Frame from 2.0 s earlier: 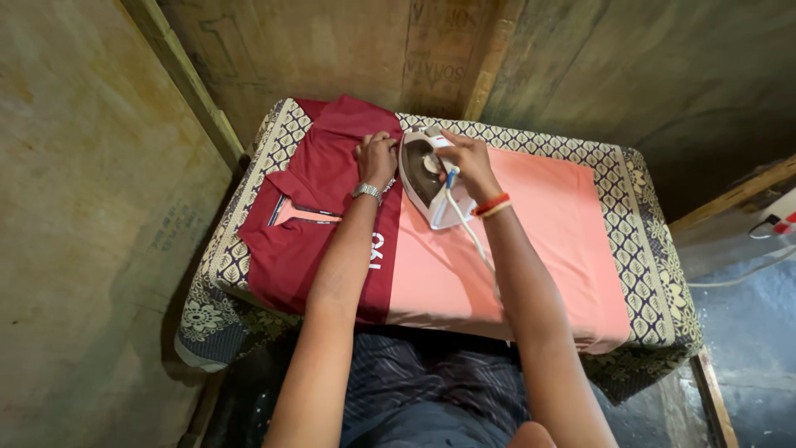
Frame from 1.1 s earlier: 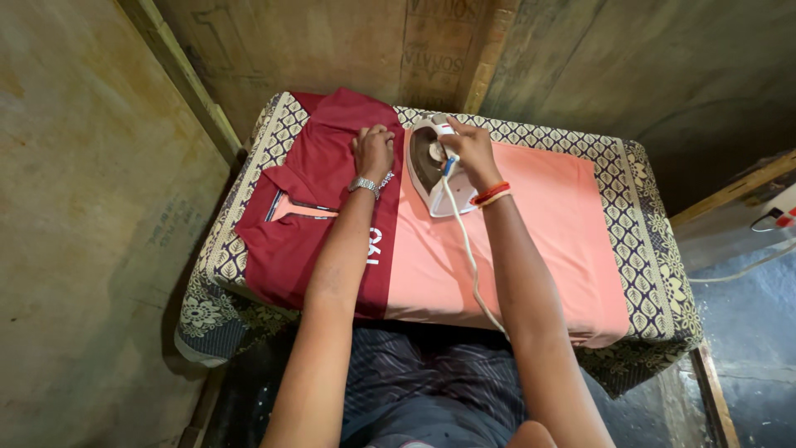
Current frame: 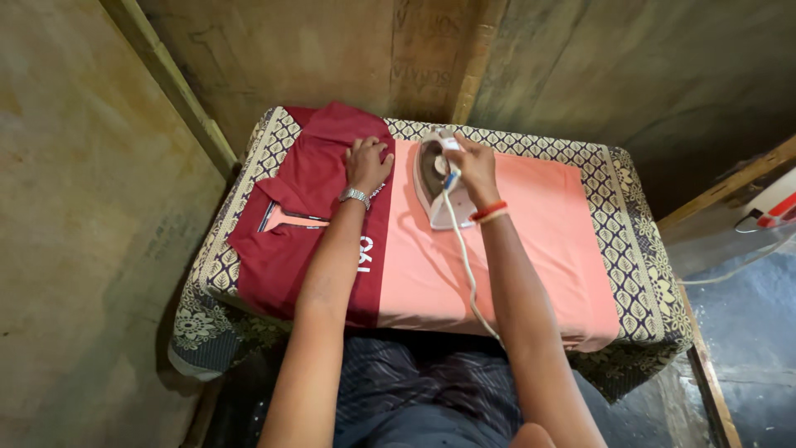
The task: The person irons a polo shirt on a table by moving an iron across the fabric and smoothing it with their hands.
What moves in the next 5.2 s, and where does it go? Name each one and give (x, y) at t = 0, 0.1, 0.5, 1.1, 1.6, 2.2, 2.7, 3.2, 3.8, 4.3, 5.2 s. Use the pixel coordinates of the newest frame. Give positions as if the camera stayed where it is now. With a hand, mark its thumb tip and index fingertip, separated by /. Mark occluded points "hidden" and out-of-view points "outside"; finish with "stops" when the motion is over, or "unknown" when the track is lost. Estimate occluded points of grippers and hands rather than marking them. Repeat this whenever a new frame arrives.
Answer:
white and brown steam iron: (444, 178) (446, 177) (480, 208) (511, 215) (536, 229) (568, 236) (563, 208) stops
left hand: (390, 157)/(384, 147) (389, 157)/(383, 148) (426, 161)/(425, 142) (460, 191)/(455, 165) (473, 192)/(459, 164) (494, 201)/(481, 170) (514, 211)/(509, 183) stops
right hand: (448, 150)/(454, 133) (448, 150)/(450, 135) (491, 190)/(484, 175) (526, 194)/(521, 176) (549, 212)/(542, 191) (583, 217)/(581, 200) (563, 190)/(597, 158) (559, 201)/(591, 147) (560, 204)/(583, 191) stops

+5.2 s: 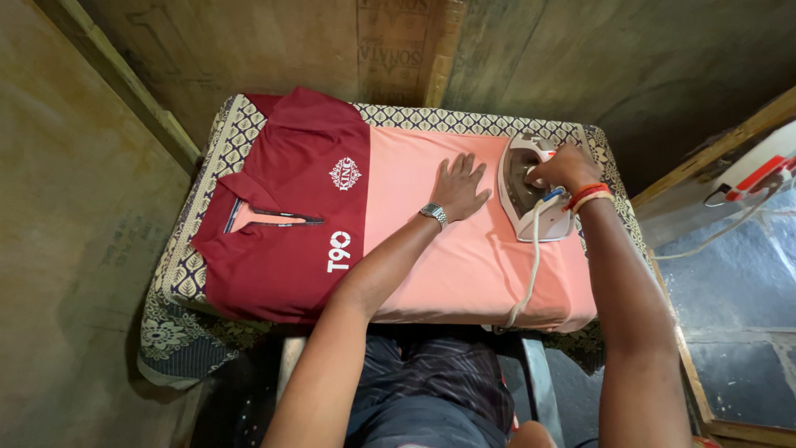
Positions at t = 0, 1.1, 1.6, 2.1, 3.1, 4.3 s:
white and brown steam iron: (536, 187) (535, 187) (530, 186) (538, 201) (571, 222) (573, 272)
left hand: (488, 193)/(481, 164) (488, 193)/(482, 165) (486, 193)/(479, 165) (487, 195)/(489, 168) (499, 201)/(496, 171) (509, 204)/(520, 184)
right hand: (532, 181)/(550, 172) (537, 185)/(554, 175) (550, 175)/(538, 152) (552, 185)/(554, 161) (594, 205)/(595, 186) (599, 270)/(596, 236)

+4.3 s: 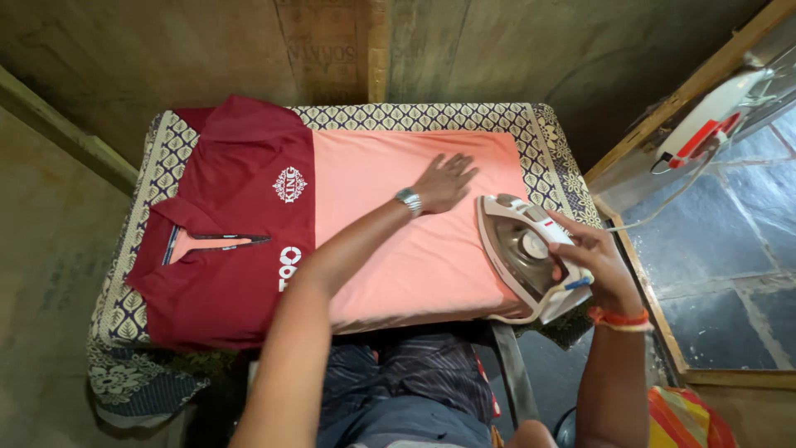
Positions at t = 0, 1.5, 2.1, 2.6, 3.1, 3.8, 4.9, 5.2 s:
white and brown steam iron: (531, 255) (383, 197) (357, 205) (348, 206) (344, 169) (369, 170) (436, 168) (462, 197)
left hand: (467, 190)/(476, 167) (308, 154)/(309, 139) (304, 154)/(300, 144) (301, 153)/(297, 141) (302, 155)/(293, 141) (334, 172)/(331, 149) (391, 166)/(388, 142) (394, 161)/(375, 135)
right hand: (554, 250)/(549, 215) (395, 175)/(379, 156) (364, 185)/(352, 167) (348, 182)/(342, 165) (346, 143)/(345, 126) (368, 138)/(369, 121) (446, 142)/(442, 122) (473, 174)/(469, 154)

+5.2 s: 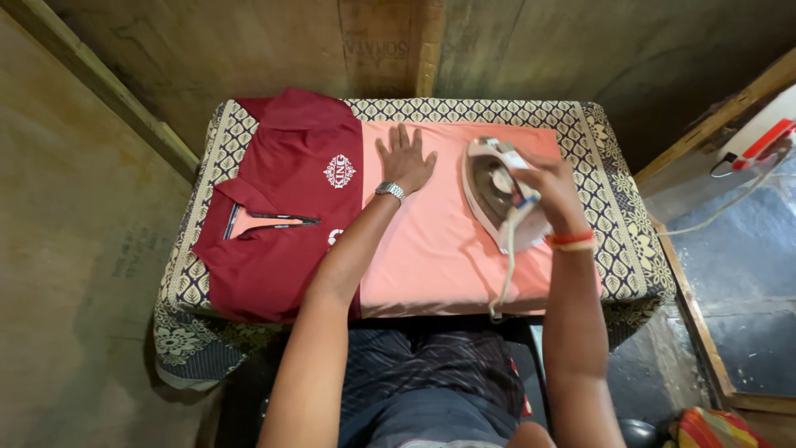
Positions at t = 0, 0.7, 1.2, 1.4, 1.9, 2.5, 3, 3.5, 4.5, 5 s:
white and brown steam iron: (502, 193) (521, 190) (513, 172) (529, 203) (529, 177) (548, 177) (569, 167) (603, 254) (593, 211) (579, 194)
left hand: (434, 155)/(417, 129) (468, 181)/(460, 150) (468, 179)/(454, 145) (469, 177)/(454, 144) (469, 177)/(454, 144) (502, 193)/(502, 163) (515, 193)/(506, 160) (532, 189)/(541, 169) (538, 178)/(543, 152) (450, 198)/(447, 167)
right hand: (516, 170)/(512, 150) (535, 168)/(534, 149) (527, 147)/(526, 128) (545, 182)/(541, 162) (544, 153)/(543, 134) (564, 153)/(568, 136) (587, 140)/(592, 124) (630, 242)/(628, 215) (617, 191)/(617, 168) (600, 172)/(600, 153)

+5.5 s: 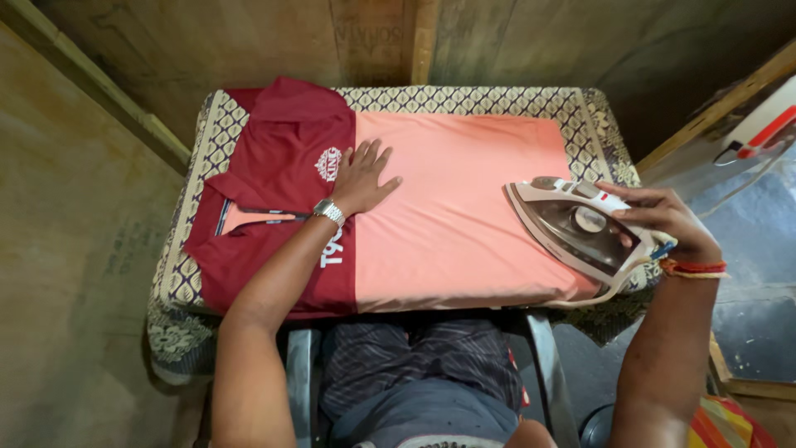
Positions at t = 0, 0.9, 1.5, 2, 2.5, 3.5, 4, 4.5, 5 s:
white and brown steam iron: (585, 229) (581, 198) (588, 228) (586, 227) (576, 210) (565, 169) (563, 235) (541, 190) (511, 186)
left hand: (399, 181)/(387, 148) (556, 294)/(559, 286) (507, 202)/(514, 195) (529, 139)/(536, 123) (519, 135)/(525, 124) (520, 146)/(526, 128) (491, 174)/(488, 141) (440, 194)/(438, 160) (431, 182)/(422, 150)
right hand: (619, 219)/(601, 189) (608, 179)/(604, 156) (616, 211)/(606, 185) (615, 223)/(609, 189) (599, 199)/(595, 172) (579, 146)/(581, 123) (587, 226)/(578, 197) (557, 176)/(551, 150) (530, 169)/(519, 145)

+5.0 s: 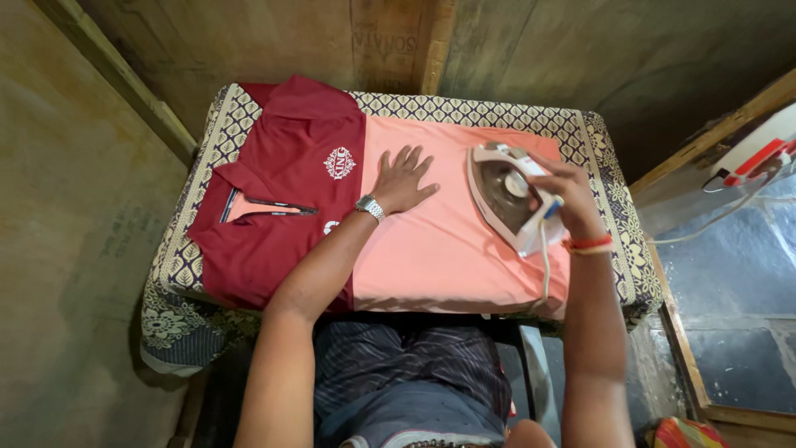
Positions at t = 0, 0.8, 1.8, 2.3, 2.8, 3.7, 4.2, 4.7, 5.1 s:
white and brown steam iron: (515, 197) (464, 174) (426, 187) (405, 164) (413, 157) (464, 170) (491, 181) (511, 189) (514, 175)
left hand: (436, 189)/(429, 157) (404, 158)/(404, 136) (358, 136)/(362, 124) (346, 129)/(350, 125) (360, 134)/(354, 130) (388, 139)/(381, 128) (426, 168)/(416, 141) (443, 178)/(430, 147) (457, 187)/(449, 154)
right hand: (534, 181)/(524, 158) (476, 155)/(470, 134) (441, 166)/(429, 156) (409, 141)/(403, 131) (415, 130)/(413, 121) (478, 147)/(475, 128) (506, 163)/(502, 146) (526, 172)/(523, 152) (529, 153)/(532, 136)

